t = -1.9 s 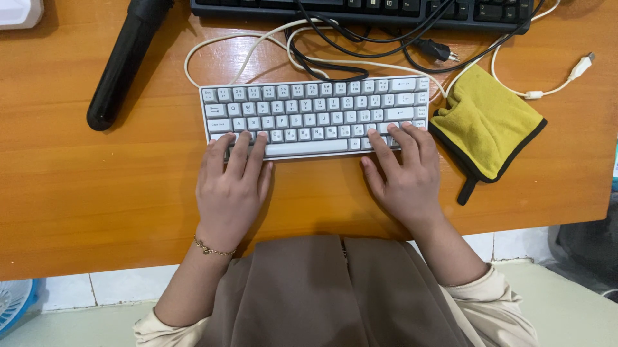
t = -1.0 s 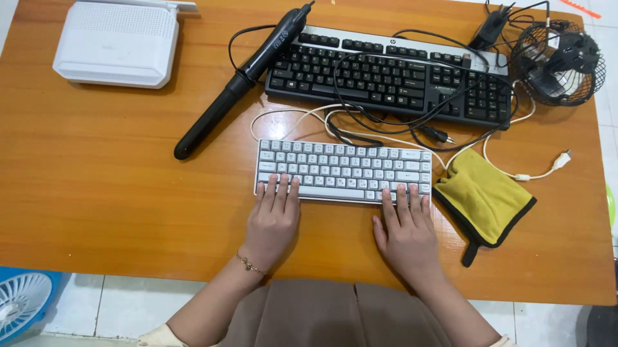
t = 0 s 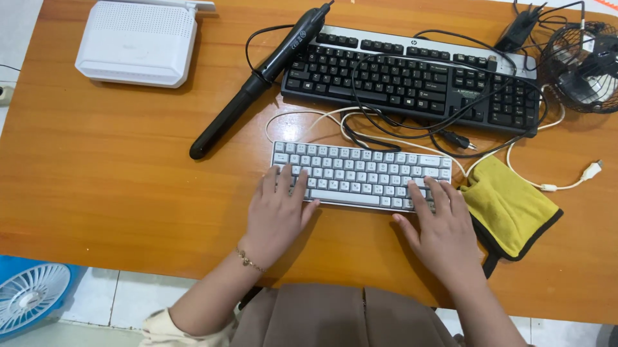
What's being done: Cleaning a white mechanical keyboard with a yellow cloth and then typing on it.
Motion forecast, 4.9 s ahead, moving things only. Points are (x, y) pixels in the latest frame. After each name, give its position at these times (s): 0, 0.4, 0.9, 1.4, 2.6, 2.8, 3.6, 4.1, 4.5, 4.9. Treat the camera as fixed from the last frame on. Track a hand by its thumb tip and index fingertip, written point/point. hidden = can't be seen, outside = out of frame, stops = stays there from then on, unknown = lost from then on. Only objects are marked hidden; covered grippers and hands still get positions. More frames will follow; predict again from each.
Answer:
left hand: (317, 201)/(302, 171) (325, 202)/(311, 171) (326, 209)/(316, 179) (327, 204)/(316, 175) (333, 213)/(324, 191) (335, 216)/(329, 198) (336, 223)/(331, 208) (337, 224)/(331, 210) (333, 216)/(328, 188) (332, 214)/(326, 187)
right hand: (397, 216)/(413, 182) (393, 214)/(407, 186) (392, 217)/(402, 192) (395, 220)/(404, 190) (390, 226)/(400, 203) (389, 228)/(397, 205) (386, 233)/(386, 216) (391, 225)/(394, 205) stops

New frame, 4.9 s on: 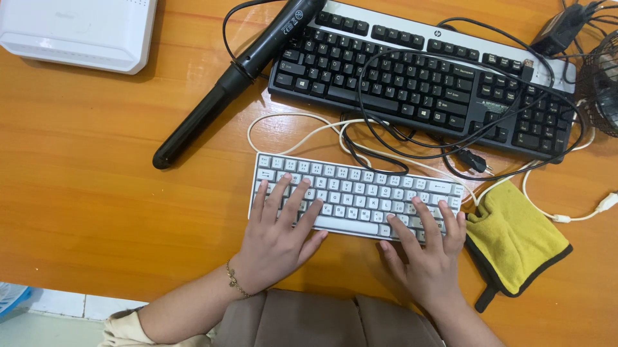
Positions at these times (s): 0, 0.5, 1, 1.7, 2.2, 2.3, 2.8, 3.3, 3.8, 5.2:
left hand: (323, 233)/(317, 201) (322, 233)/(318, 202) (323, 234)/(318, 201) (320, 229)/(316, 193) (319, 230)/(315, 192) (319, 229)/(315, 192) (320, 229)/(314, 188) (321, 229)/(310, 184) stops
right hand: (384, 243)/(391, 221) (385, 239)/(399, 211) (384, 239)/(398, 211) (383, 238)/(401, 205) (385, 237)/(405, 205) (387, 236)/(408, 203) (387, 237)/(407, 203) (388, 237)/(409, 205) (390, 236)/(413, 205) (391, 237)/(416, 204)

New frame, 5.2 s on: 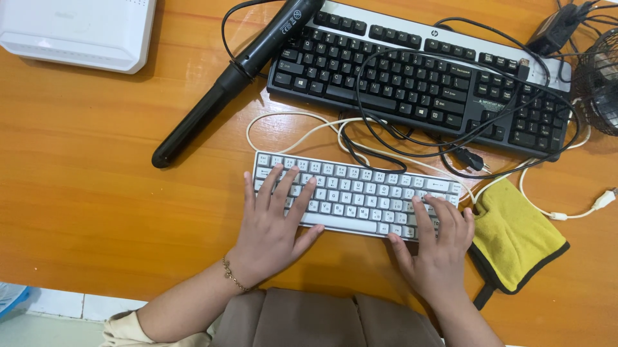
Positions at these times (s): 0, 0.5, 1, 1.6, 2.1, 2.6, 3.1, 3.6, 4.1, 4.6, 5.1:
left hand: (322, 228)/(313, 182) (319, 225)/(310, 179) (319, 226)/(308, 177) (309, 215)/(291, 167) (305, 209)/(283, 164) (305, 210)/(281, 166) (303, 210)/(282, 166) (304, 211)/(281, 168) (303, 213)/(279, 173) (305, 215)/(284, 176) (306, 217)/(289, 179)
right hand: (391, 235)/(416, 203) (391, 236)/(416, 203) (391, 236)/(417, 203) (399, 234)/(430, 198) (400, 235)/(430, 198) (399, 234)/(429, 198) (401, 235)/(430, 199) (413, 229)/(450, 195) (419, 224)/(463, 191) (415, 224)/(444, 192) (408, 225)/(428, 193)

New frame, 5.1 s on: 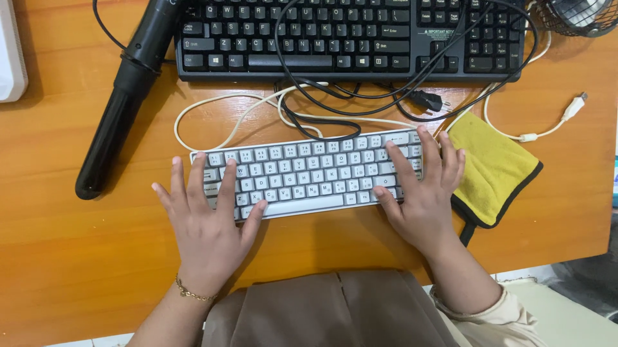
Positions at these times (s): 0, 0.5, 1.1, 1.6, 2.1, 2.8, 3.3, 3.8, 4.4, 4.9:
left hand: (262, 203)/(232, 166) (265, 205)/(234, 166) (266, 206)/(236, 165) (267, 209)/(243, 166) (265, 208)/(244, 169) (259, 205)/(236, 165) (244, 192)/(197, 153) (247, 194)/(202, 153) (247, 193)/(212, 156) (247, 192)/(212, 154)
right hand: (374, 185)/(389, 146) (367, 188)/(379, 150) (365, 192)/(378, 153) (366, 191)/(376, 152) (365, 191)/(376, 151) (369, 190)/(387, 149) (372, 187)/(392, 146) (371, 186)/(393, 145) (369, 187)/(385, 147) (379, 179)/(402, 142)

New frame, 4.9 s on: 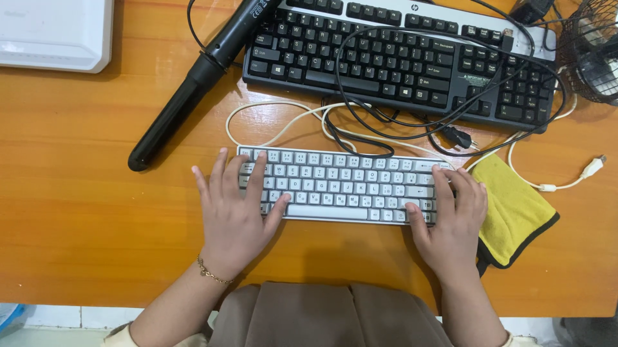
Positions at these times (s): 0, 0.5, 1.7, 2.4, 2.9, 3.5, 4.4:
yellow cloth with black trim: (511, 210) (511, 210) (511, 210) (511, 210) (515, 202) (542, 211) (378, 179)
left hand: (286, 196)/(263, 157) (286, 196)/(246, 150) (300, 217)/(291, 195) (282, 220)/(261, 222) (284, 218)/(264, 220) (283, 216)/(277, 198) (260, 222)/(258, 132)
right hand: (409, 202)/(435, 171) (406, 203)/(433, 170) (459, 235)/(460, 215) (452, 230)/(452, 213) (481, 214)/(492, 202) (524, 218)/(542, 213) (333, 194)/(353, 150)

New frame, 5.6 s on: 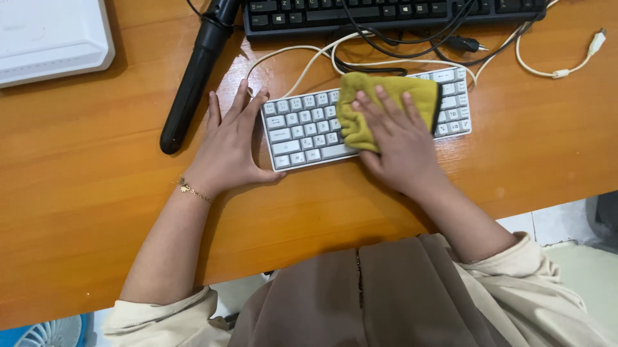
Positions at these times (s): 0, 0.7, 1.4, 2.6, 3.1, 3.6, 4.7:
yellow cloth with black trim: (388, 113) (500, 103) (400, 114) (344, 144) (399, 140) (443, 136) (514, 134)
right hand: (361, 145)/(357, 100) (474, 122)/(483, 97) (389, 139)/(398, 107) (325, 175)/(308, 147) (373, 166)/(369, 135) (420, 155)/(417, 125) (513, 141)/(519, 125)

